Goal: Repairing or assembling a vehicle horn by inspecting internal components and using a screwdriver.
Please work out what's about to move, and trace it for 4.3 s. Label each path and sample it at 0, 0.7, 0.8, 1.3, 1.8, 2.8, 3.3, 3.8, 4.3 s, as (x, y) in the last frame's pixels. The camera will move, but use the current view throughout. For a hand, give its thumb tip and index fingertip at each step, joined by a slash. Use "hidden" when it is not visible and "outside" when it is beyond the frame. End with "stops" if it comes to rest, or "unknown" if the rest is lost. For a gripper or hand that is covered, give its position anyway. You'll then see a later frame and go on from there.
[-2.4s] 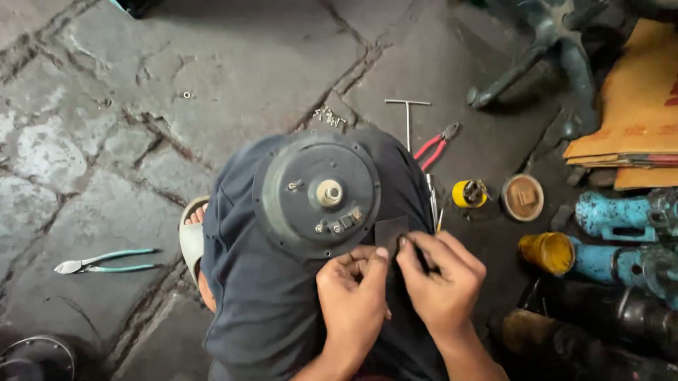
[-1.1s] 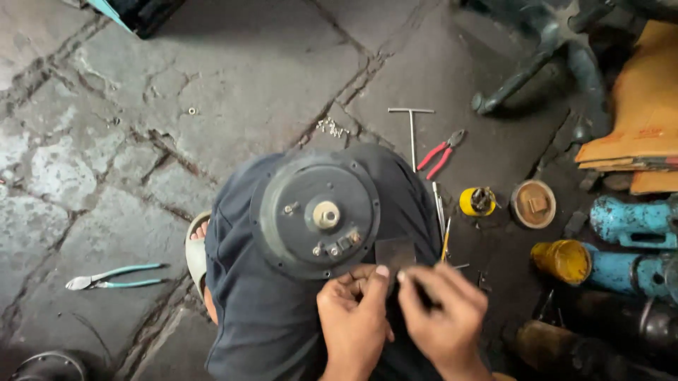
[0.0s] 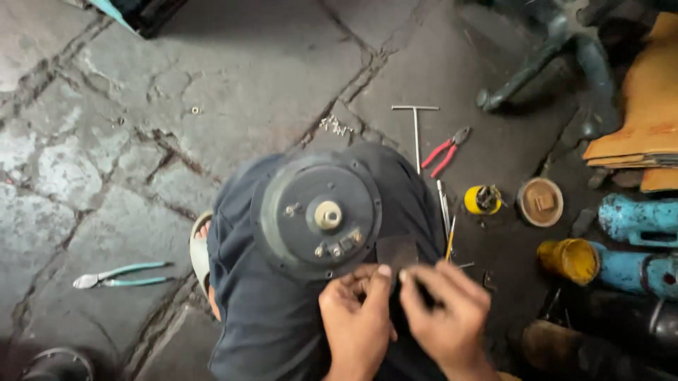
right hand: (411, 263)/(415, 259) (410, 258)/(415, 253) (409, 262)/(415, 257) (407, 270)/(411, 264) (406, 282)/(411, 275) (408, 291)/(409, 272) (411, 282)/(417, 270) (410, 279)/(418, 269) (408, 277)/(411, 268)

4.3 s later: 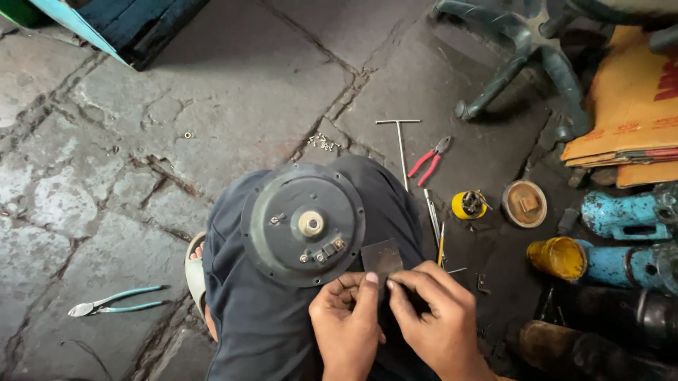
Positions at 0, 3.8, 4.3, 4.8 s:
small dark sandpaper piece: (382, 259) (412, 267) stops
right hand: (393, 284)/(395, 274) (408, 273)/(416, 270) (397, 269)/(406, 267) (409, 278)/(415, 276)

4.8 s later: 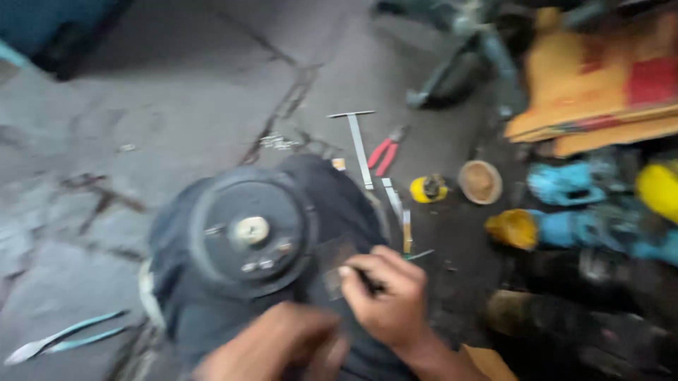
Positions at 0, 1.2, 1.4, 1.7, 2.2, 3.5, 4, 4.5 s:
small dark sandpaper piece: (335, 267) (333, 256) (329, 256) stops

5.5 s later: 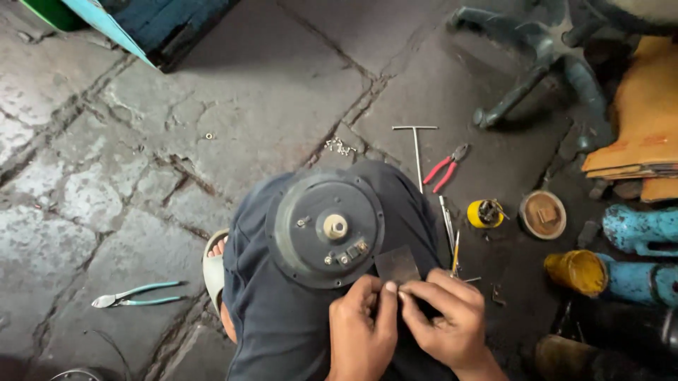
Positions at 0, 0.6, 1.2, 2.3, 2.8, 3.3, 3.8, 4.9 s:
small metal nut: hidden hidden hidden hidden hidden (491, 284) (472, 270) hidden
left hand: (391, 283)/(387, 299) (390, 282)/(387, 297) (391, 283)/(387, 299) (391, 282)/(388, 297) (388, 285)/(385, 304) (383, 287)/(382, 305) (384, 289)/(383, 307) (380, 321)/(384, 320)
right hand: (408, 280)/(413, 274) (410, 278)/(414, 273) (411, 276)/(415, 270) (410, 275)/(415, 270) (418, 294)/(420, 288) (498, 281)/(492, 293) (485, 275)/(476, 272) (442, 206)/(445, 203)

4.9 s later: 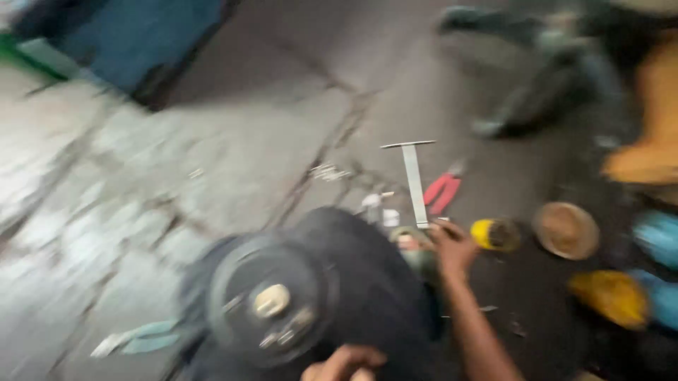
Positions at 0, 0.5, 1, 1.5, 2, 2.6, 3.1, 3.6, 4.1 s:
small metal nut: hidden hidden (323, 337) (290, 361) (296, 352) (290, 349) (286, 354) (284, 356) (285, 345)
left hand: (362, 365)/(368, 363) (356, 351)/(370, 361) (352, 369)/outside outside outside (355, 380)/(368, 374) (351, 378)/(366, 371) (349, 377)/(364, 370) outside/(224, 357)
right hand: (433, 229)/(437, 225) (452, 265)/(452, 259) (340, 332)/(338, 323) (312, 353)/(305, 339) (318, 347)/(313, 337) (309, 347)/(303, 338) (300, 352)/(300, 340) (300, 352)/(295, 342) (339, 323)/(332, 293)

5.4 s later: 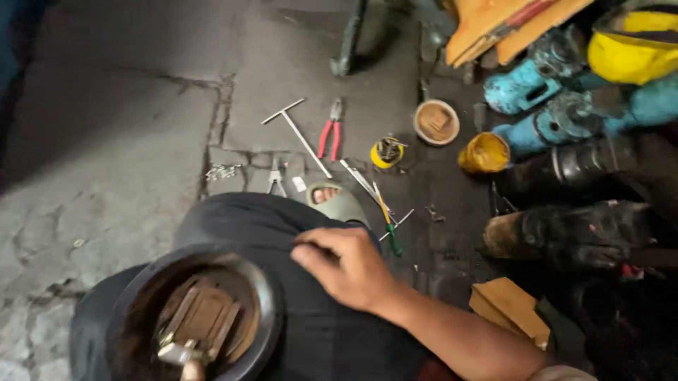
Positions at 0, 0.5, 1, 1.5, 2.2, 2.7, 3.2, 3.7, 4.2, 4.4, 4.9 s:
round black horn housing: (196, 323) (222, 307) (221, 330) (219, 327) (222, 325) (104, 318) (140, 247) (148, 215) (151, 221) (156, 219) (154, 213)
green and yellow screwdriver: (389, 224) (389, 224) (396, 157) outside outside hidden hidden outside outside outside outside
left hand: (188, 334)/(190, 318) (221, 334)/(203, 309) (211, 372)/(174, 332) (211, 371)/(171, 328) (211, 362)/(172, 328) outside/(13, 325) (103, 279)/(86, 252) (111, 234)/(109, 220) (120, 242)/(111, 221) (129, 238)/(115, 220) (98, 238)/(114, 219)
right hand: (299, 251)/(300, 241) (387, 241)/(397, 241) (429, 122)/(407, 120) (248, 284)/(304, 214) (233, 303)/(216, 251) unknown

